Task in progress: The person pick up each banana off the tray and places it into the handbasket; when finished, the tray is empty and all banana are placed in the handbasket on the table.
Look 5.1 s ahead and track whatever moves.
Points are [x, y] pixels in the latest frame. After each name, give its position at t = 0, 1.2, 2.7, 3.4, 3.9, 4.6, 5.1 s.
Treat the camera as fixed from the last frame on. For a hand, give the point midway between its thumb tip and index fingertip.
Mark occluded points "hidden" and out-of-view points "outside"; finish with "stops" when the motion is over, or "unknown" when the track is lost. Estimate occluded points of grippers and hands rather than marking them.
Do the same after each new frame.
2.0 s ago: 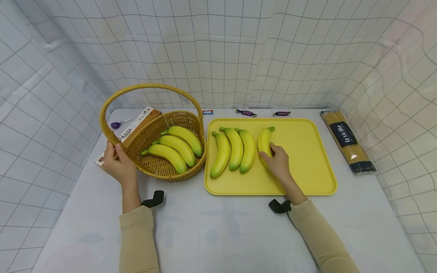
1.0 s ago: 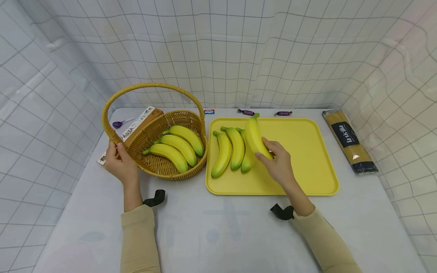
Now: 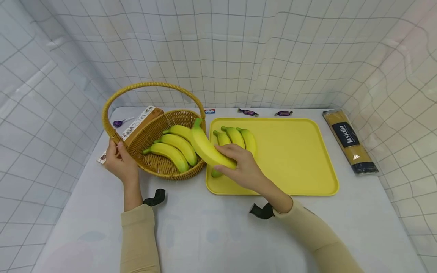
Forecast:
yellow banana with green tips: [207, 149] [155, 155] [154, 162] stops
right hand: [208, 156] [155, 158] [153, 164] [161, 154] [194, 151] [243, 136] [246, 138]

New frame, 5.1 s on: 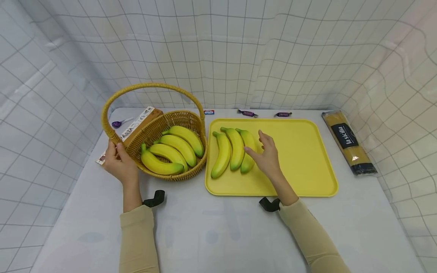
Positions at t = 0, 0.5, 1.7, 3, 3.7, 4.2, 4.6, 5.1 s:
yellow banana with green tips: [250, 147] [250, 147] [250, 149] [252, 146] [241, 151] [197, 146] [177, 138] [172, 143]
right hand: [245, 139] [246, 142] [244, 144] [248, 142] [234, 146] [191, 142] [171, 135] [165, 139]

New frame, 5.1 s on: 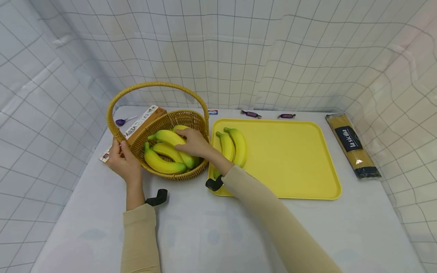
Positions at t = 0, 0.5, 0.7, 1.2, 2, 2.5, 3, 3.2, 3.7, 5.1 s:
right hand: [168, 138] [166, 142] [166, 143] [166, 142] [176, 143] [195, 147] [220, 139] [229, 135] [238, 132] [237, 139]

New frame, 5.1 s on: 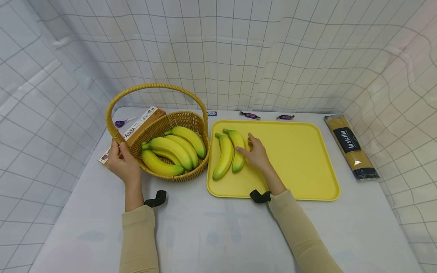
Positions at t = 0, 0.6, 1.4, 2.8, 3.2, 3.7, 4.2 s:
yellow banana with green tips: [239, 148] [239, 149] [240, 148] [236, 143] [219, 141] [195, 139] [183, 135]
right hand: [236, 140] [234, 142] [234, 144] [231, 140] [214, 139] [191, 136] [180, 134]

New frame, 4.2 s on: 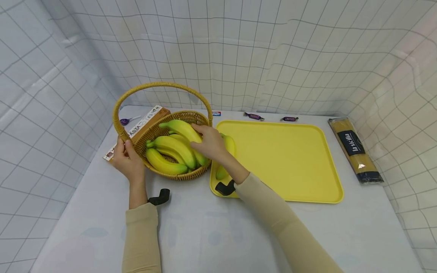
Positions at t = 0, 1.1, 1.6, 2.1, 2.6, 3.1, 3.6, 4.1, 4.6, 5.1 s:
yellow banana with green tips: [188, 133] [182, 135] [179, 139] [178, 139] [185, 142] stops
right hand: [184, 133] [179, 133] [177, 137] [177, 135] [181, 137] [200, 137] [226, 134] [231, 138] [228, 143] [225, 147]

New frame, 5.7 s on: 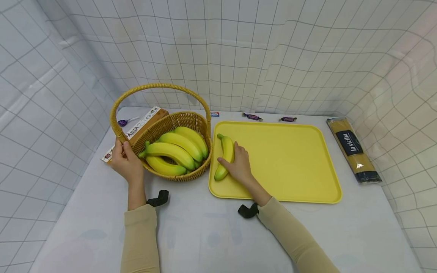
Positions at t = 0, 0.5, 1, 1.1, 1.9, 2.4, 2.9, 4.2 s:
yellow banana with green tips: [227, 156] [230, 157] [231, 158] [233, 157] [240, 152] hidden [211, 146] [181, 126]
right hand: [221, 150] [224, 150] [226, 150] [227, 150] [233, 146] [224, 144] [206, 139] [181, 125]

